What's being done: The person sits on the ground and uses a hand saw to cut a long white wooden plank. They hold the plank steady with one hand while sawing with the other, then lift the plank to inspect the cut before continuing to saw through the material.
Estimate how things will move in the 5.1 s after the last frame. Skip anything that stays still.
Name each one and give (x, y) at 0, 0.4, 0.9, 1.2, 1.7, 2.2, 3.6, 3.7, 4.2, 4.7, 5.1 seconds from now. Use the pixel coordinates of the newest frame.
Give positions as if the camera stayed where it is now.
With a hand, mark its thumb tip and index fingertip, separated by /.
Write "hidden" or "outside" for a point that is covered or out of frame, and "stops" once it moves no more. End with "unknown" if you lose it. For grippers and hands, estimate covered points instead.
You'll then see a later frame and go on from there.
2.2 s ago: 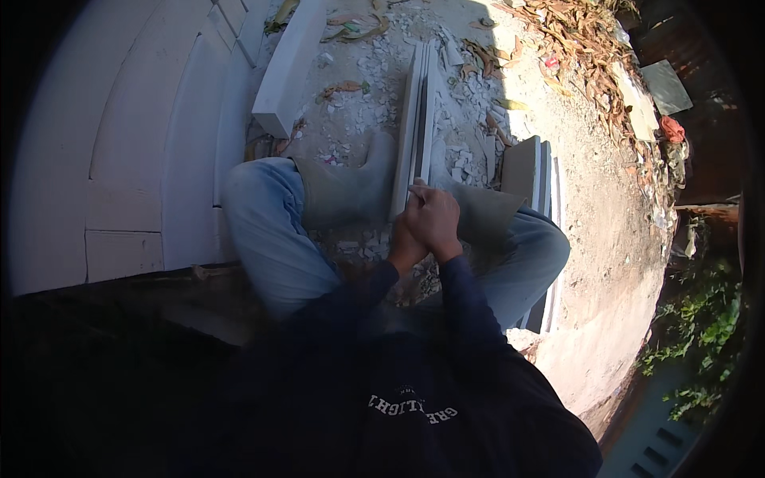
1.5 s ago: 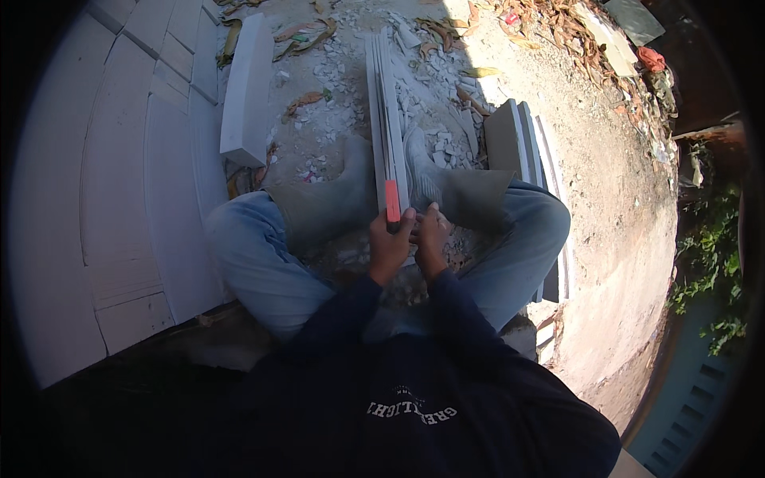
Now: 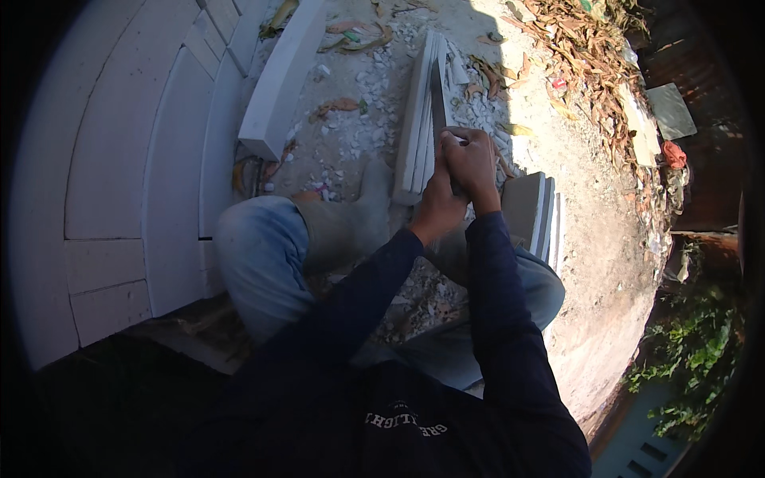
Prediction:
hand saw with red and black handle: (440, 114) (424, 195) (423, 200) (427, 174) (422, 172) (419, 187) (419, 208) (426, 186) (429, 168) (427, 155) (427, 156)
left hand: (469, 180)/(459, 155) (445, 266)/(434, 247) (440, 263)/(429, 234) (442, 257)/(432, 234) (446, 245)/(432, 217) (442, 253)/(433, 236) (434, 275)/(423, 251) (439, 264)/(428, 240) (443, 254)/(436, 236) (444, 240)/(437, 224) (451, 220)/(439, 206)
right hand: (448, 135)/(449, 132) (421, 247)/(422, 220) (414, 256)/(416, 230) (421, 233)/(422, 206) (424, 222)/(423, 199) (418, 235)/(418, 212) (411, 263)/(410, 237) (418, 243)/(417, 218) (423, 223)/(427, 203) (425, 215)/(427, 192) (433, 195)/(429, 175)

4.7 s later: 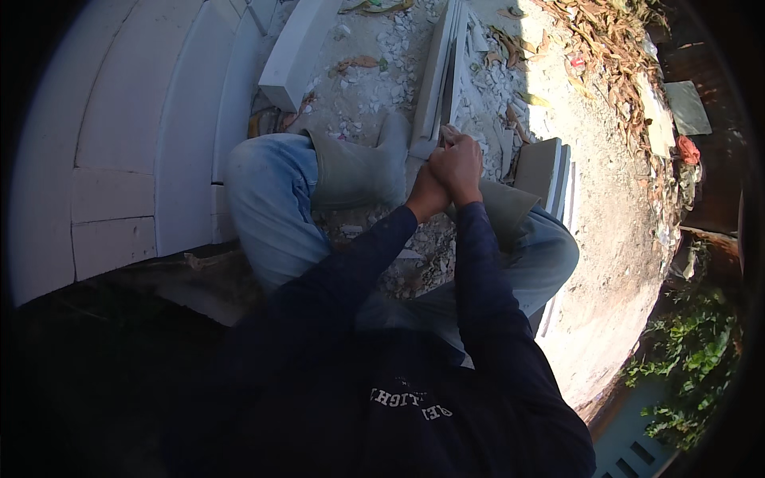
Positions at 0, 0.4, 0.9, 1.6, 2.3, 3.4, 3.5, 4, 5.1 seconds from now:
hand saw with red and black handle: (447, 105) (447, 107) (438, 166) (444, 111) (439, 170) (444, 123) (444, 126) (442, 135) (435, 170)
left hand: (460, 189)/(454, 174) (468, 171)/(456, 157) (447, 244)/(436, 217) (453, 190)/(445, 174) (443, 243)/(435, 227) (454, 202)/(445, 194) (451, 208)/(443, 196) (448, 217)/(437, 200) (435, 253)/(425, 231)
right hand: (444, 162)/(445, 141) (452, 143)/(448, 125) (425, 215)/(430, 193) (434, 166)/(439, 143) (423, 223)/(429, 196) (435, 176)/(440, 152) (434, 183)/(439, 157) (430, 193)/(434, 167) (416, 231)/(417, 210)

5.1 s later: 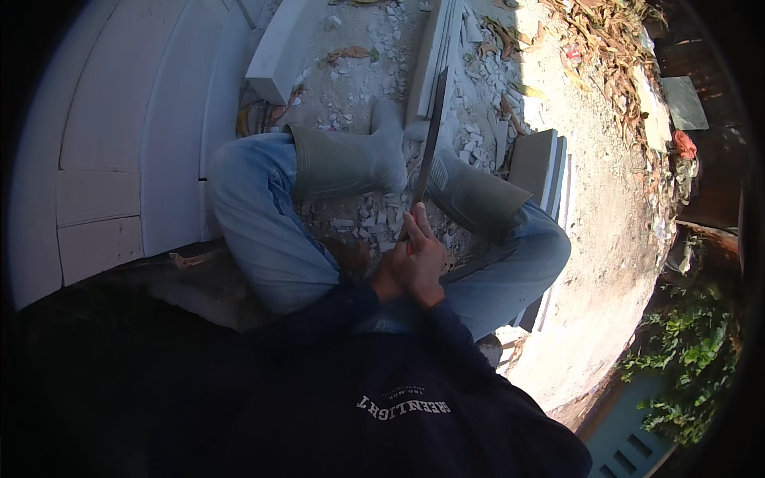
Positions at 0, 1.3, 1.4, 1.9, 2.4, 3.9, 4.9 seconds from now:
hand saw with red and black handle: (427, 161) (425, 163) (431, 156) (429, 136) (430, 126) (435, 83) (439, 75)
left hand: (428, 247)/(417, 225) (432, 259)/(420, 234) (432, 249)/(419, 224) (436, 225)/(414, 189) (439, 207)/(426, 191) (434, 154)/(423, 139) (440, 142)/(432, 131)
right hand: (408, 224)/(408, 203) (410, 242)/(407, 217) (411, 229)/(409, 204) (416, 200)/(417, 177) (412, 182)/(440, 155) (417, 131)/(431, 107) (424, 119)/(441, 99)

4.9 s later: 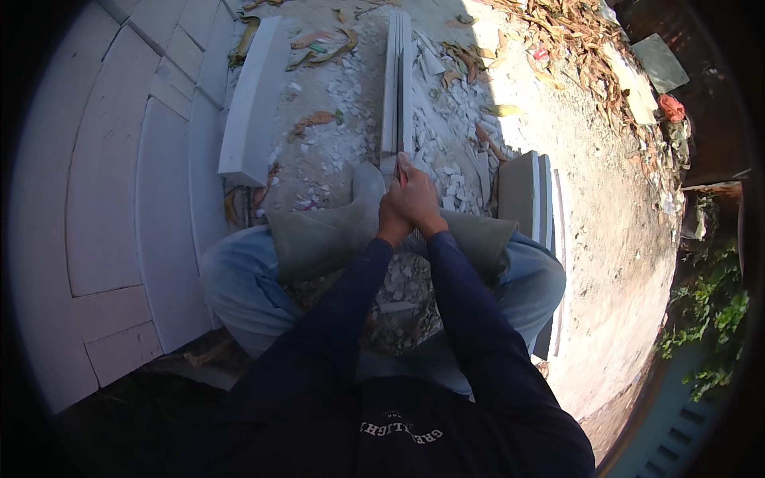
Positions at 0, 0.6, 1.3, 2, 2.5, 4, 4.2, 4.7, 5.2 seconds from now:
hand saw with red and black handle: (399, 129) (370, 159) (347, 149) (399, 202) (406, 212) (401, 173) (402, 208) stops
long white plank with lengthwise saw cuts: (396, 84) (394, 86) (396, 101) (400, 160) (396, 168) stops
left hand: (417, 197)/(407, 187) (380, 257)/(372, 259) (366, 236)/(361, 241) (411, 278)/(406, 268) (421, 286)/(410, 267) (429, 261)/(419, 240) (428, 277)/(417, 259) (424, 289)/(416, 271) (425, 286)/(413, 259)
right hand: (393, 181)/(407, 155) (375, 161)/(414, 139) (382, 179)/(409, 171) (413, 249)/(436, 241) (386, 271)/(411, 240) (402, 241)/(404, 214) (400, 265)/(402, 235) (384, 268)/(387, 250) (390, 273)/(392, 242)

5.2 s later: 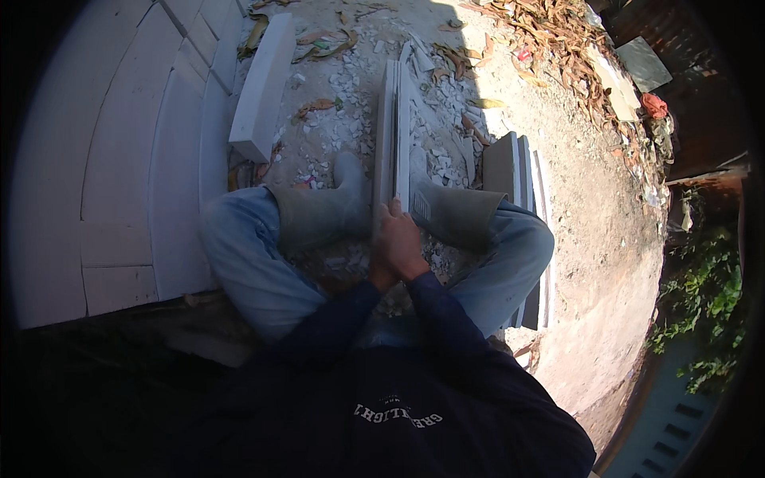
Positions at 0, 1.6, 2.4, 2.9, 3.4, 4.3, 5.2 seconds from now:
hand saw with red and black handle: (396, 173) (399, 101) (397, 135) (395, 133) (387, 136) (303, 72) (253, 70)
left hand: (417, 248)/(405, 224) (420, 163)/(408, 152) (415, 209)/(403, 184) (415, 201)/(404, 179) (406, 202)/(400, 202) (337, 83)/(334, 92) (293, 73)/(286, 81)
right hand: (384, 233)/(386, 205) (396, 142)/(398, 137) (388, 180)/(388, 167) (384, 180)/(385, 169) (421, 179)/(431, 178) (370, 242)/(418, 231) (383, 240)/(417, 235)

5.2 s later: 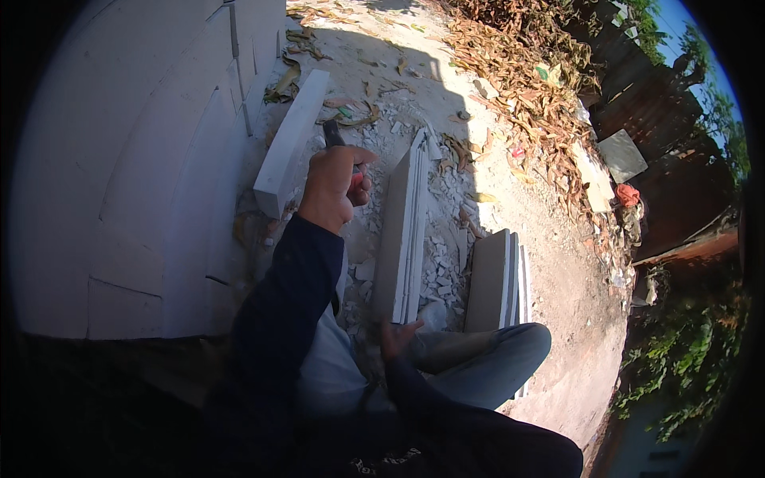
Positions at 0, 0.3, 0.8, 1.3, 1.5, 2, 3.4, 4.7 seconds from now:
hand saw with red and black handle: (333, 134) (335, 129) (367, 130) (357, 126) (373, 111) (396, 115) (424, 197) (403, 283)
long white plank with lengthwise saw cuts: (403, 233) (430, 221) (437, 188) (438, 170) (441, 173) (453, 177) stops
left hand: (372, 152)/(361, 156) (377, 148)/(363, 149) (395, 168)/(386, 145) (381, 175)/(375, 152) (387, 178)/(376, 163) (419, 178)/(403, 165) (384, 306)/(365, 295) (369, 371)/(359, 362)
right hand: (384, 313)/(414, 312) (441, 278)/(473, 274) (503, 167)/(488, 122) (484, 134)/(462, 87) (499, 133)/(476, 89) (510, 115)/(502, 106) (516, 104)/(513, 102) (513, 103)/(507, 99)

